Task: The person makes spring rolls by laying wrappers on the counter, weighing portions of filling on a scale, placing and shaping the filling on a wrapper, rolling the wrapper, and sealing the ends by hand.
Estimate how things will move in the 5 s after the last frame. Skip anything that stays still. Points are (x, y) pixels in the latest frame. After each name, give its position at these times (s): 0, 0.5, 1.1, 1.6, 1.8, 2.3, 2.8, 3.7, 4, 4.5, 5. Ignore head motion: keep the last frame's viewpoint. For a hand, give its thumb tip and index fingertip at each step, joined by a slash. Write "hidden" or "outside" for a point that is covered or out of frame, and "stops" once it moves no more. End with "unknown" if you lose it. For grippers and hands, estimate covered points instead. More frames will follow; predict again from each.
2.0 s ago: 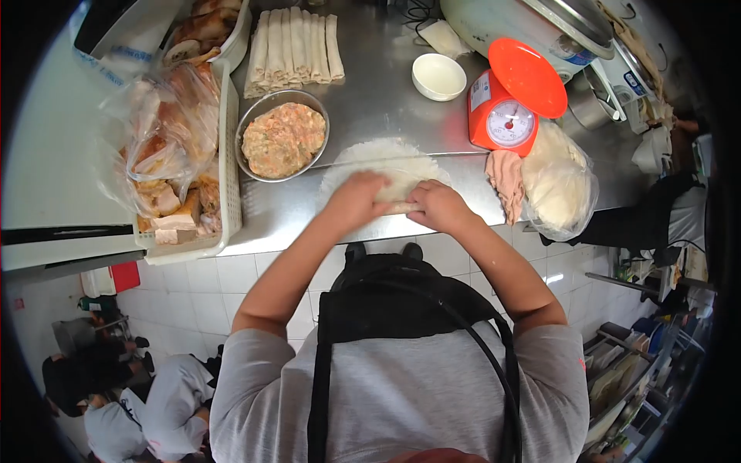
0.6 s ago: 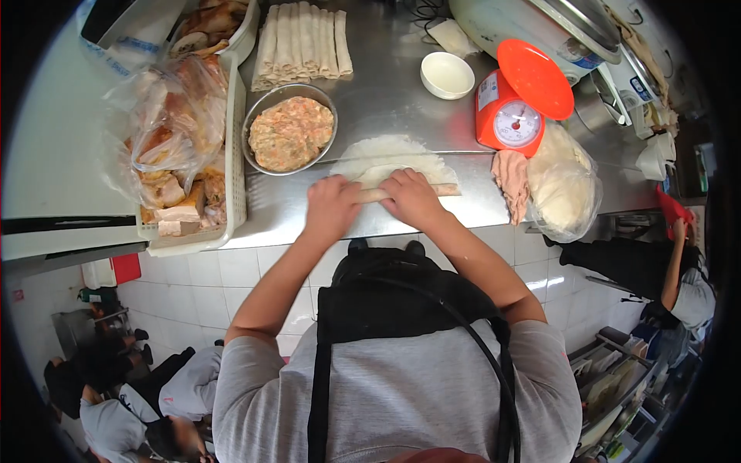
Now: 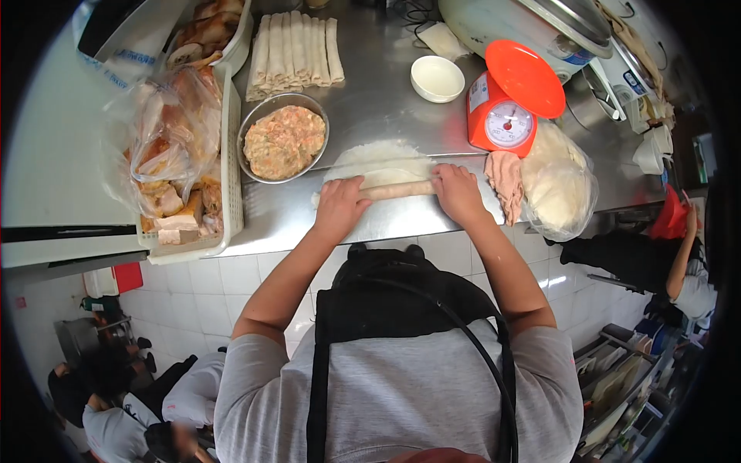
long pale spring roll: (388, 191) (384, 182) (382, 172) (383, 176) (384, 176) (382, 179) (382, 178) (381, 177) stops
left hand: (367, 203)/(366, 185) (376, 195)/(378, 178) (376, 181)/(376, 167) (383, 188)/(385, 173) (390, 189)/(393, 173) (391, 189)/(395, 173) (393, 188)/(394, 175) (393, 188)/(394, 175) (381, 189)/(378, 171) (352, 188)/(346, 173) (351, 189)/(345, 172)
right hand: (435, 183)/(436, 173) (407, 186)/(406, 175) (402, 181)/(400, 165) (402, 186)/(400, 172) (402, 190)/(399, 173) (450, 108)/(443, 91) (428, 164)/(406, 165) (457, 108)/(435, 92) (442, 116)/(422, 106) (402, 165)/(378, 167) (435, 134)/(404, 123)

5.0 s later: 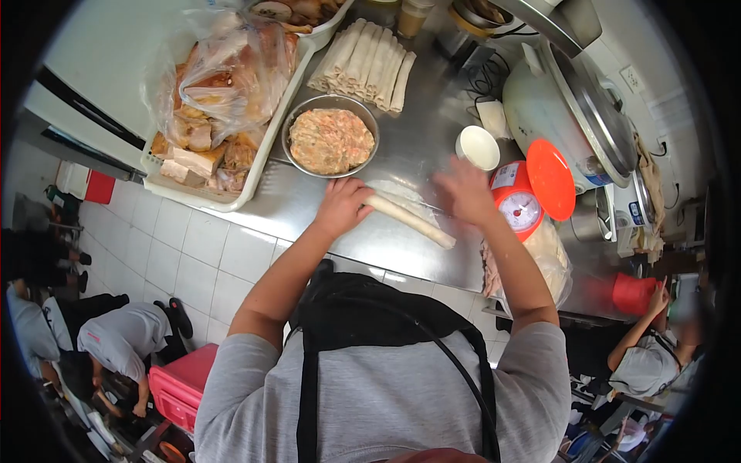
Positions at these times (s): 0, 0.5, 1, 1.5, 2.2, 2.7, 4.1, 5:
long pale spring roll: (395, 212) (394, 212) (386, 209) (397, 214) (406, 205) (412, 198) (409, 226) (463, 220)
left hand: (369, 210)/(371, 193) (355, 202)/(357, 184) (353, 202)/(356, 184) (387, 225)/(396, 209) (395, 204)/(400, 197) (397, 201)/(400, 192) (396, 226)/(399, 217) (480, 210)/(481, 191)
right hand: (458, 196)/(438, 175) (412, 190)/(396, 184) (376, 188)/(360, 186) (433, 214)/(414, 206) (415, 213)/(418, 203) (417, 202)/(418, 194) (427, 248)/(437, 235) (487, 220)/(513, 193)

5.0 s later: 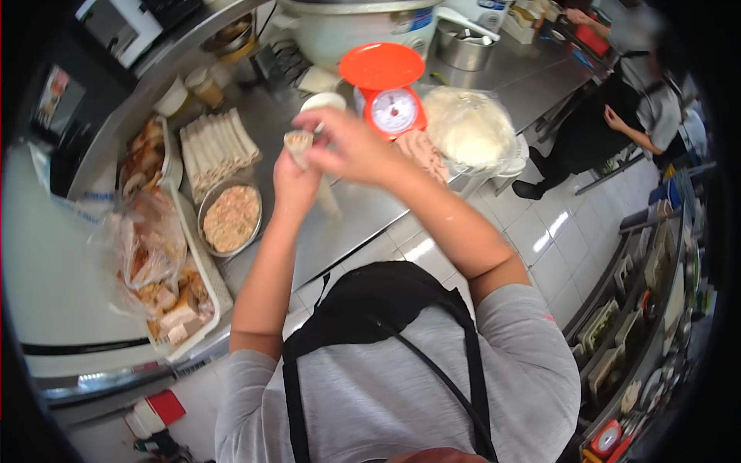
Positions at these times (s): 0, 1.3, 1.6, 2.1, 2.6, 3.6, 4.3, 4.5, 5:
long pale spring roll: (310, 171) (275, 179) (279, 175) (284, 190) (280, 208) (281, 163) (307, 169) (315, 165) (342, 185)
left hand: (322, 150)/(311, 140) (295, 170)/(294, 157) (286, 163)/(279, 151) (302, 177)/(295, 170) (308, 177)/(307, 176) (194, 168)/(205, 166) (328, 167)/(325, 153) (339, 155)/(334, 150) (365, 190)/(362, 186)
right hand: (309, 154)/(301, 121) (284, 168)/(269, 161) (279, 161)/(277, 152) (292, 176)/(285, 169) (295, 213)/(284, 178) (353, 167)/(343, 151) (336, 168)/(318, 146) (348, 160)/(319, 148) (356, 173)/(341, 169)

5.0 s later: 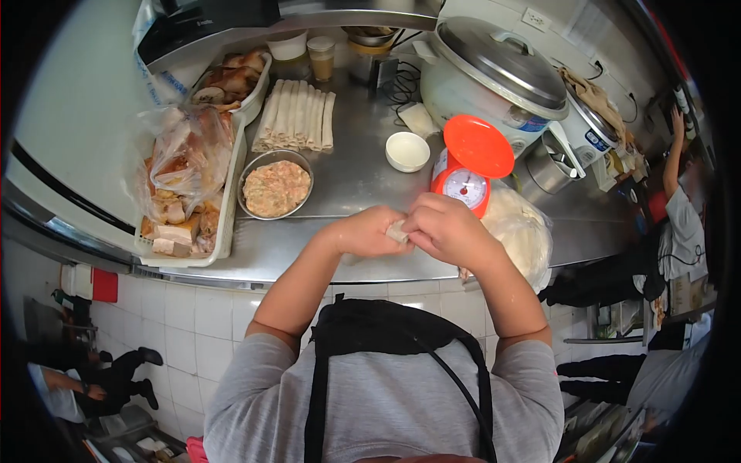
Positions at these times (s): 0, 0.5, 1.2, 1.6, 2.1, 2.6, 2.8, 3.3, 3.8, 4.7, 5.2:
long pale spring roll: (394, 235) (385, 219) (364, 222) (379, 219) (397, 211) (389, 218) (358, 225) (340, 139) (321, 113) stops
left hand: (407, 249)/(407, 244) (393, 218)/(394, 206) (382, 221)/(380, 213) (400, 217)/(401, 199) (406, 211)/(404, 203) (401, 216)/(396, 208) (364, 184)/(371, 192) (246, 208)/(250, 201) (251, 224)/(247, 220) (272, 218)/(262, 202) (268, 217)/(257, 199)
right hand: (412, 235)/(404, 225) (390, 215)/(394, 212) (378, 228)/(368, 207) (374, 249)/(364, 230) (407, 213)/(409, 207) (383, 236)/(389, 212) (366, 240)/(362, 191) (336, 150)/(338, 133) (320, 129)/(325, 114) (253, 191)/(256, 176) (271, 196)/(263, 173)

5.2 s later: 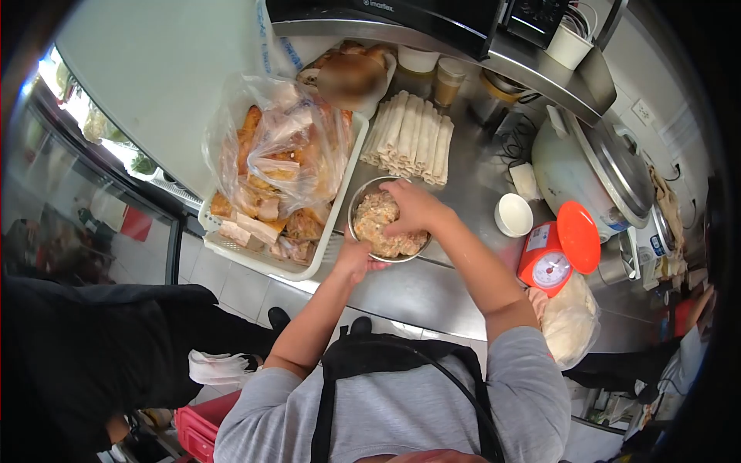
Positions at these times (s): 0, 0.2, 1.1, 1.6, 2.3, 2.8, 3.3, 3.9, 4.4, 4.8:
portion of minced meat filling: (399, 227) (386, 218) (420, 197) (584, 229) (575, 233) (579, 237) stops
round thin spring roll wrapper: hidden hidden hidden hidden hidden hidden (566, 332) (568, 332) (569, 336) (592, 350)
left hand: (375, 245)/(363, 220) (374, 244)/(363, 219) (371, 244)/(362, 222) (362, 242)/(360, 223) (357, 236)/(365, 228) (357, 237)/(367, 242) (490, 281)/(488, 277) (524, 306)/(523, 299) (531, 296)/(530, 291) (549, 311)/(551, 292)
right hand: (388, 227)/(383, 198) (386, 233)/(381, 205) (428, 182)/(415, 175) (586, 236)/(583, 226) (585, 235)/(587, 228) (596, 324)/(593, 321) (549, 348)/(560, 333) (558, 345)/(560, 339) (571, 338)/(573, 336) (603, 336)/(604, 334)

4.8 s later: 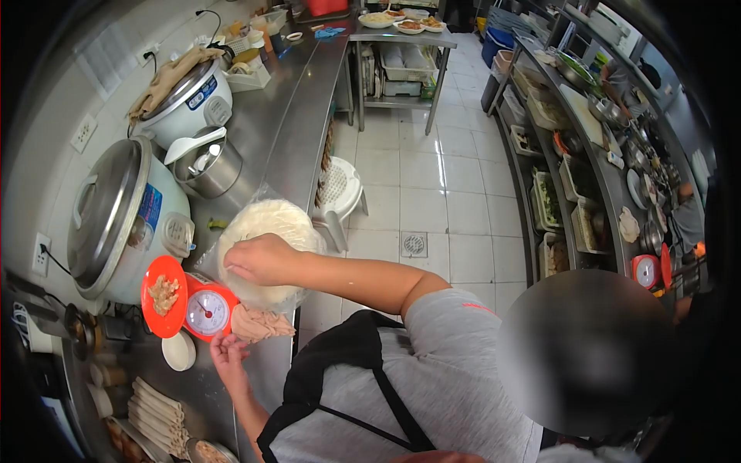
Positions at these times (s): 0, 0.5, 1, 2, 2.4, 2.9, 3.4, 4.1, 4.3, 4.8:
round thin spring roll wrapper: (257, 281) (251, 316) (267, 343) (255, 426) (265, 398) (249, 399) (239, 420) (250, 412) (253, 412) (251, 418)
left hand: (232, 343)/(218, 331) (249, 333)/(221, 314) (246, 339)/(232, 326) (207, 449)/(205, 448) (241, 425)/(236, 427) (227, 428)/(223, 431) (194, 425)/(190, 427) (278, 449)/(274, 448) (287, 447)/(279, 446) outside
right hand: (234, 272)/(232, 268) (228, 308)/(229, 301) (249, 337)/(248, 326) (220, 409)/(218, 403) (242, 376)/(238, 372) (224, 370)/(222, 366) (200, 418)/(195, 411) (273, 390)/(269, 397) (277, 392)/(272, 398) (178, 439)/(166, 433)

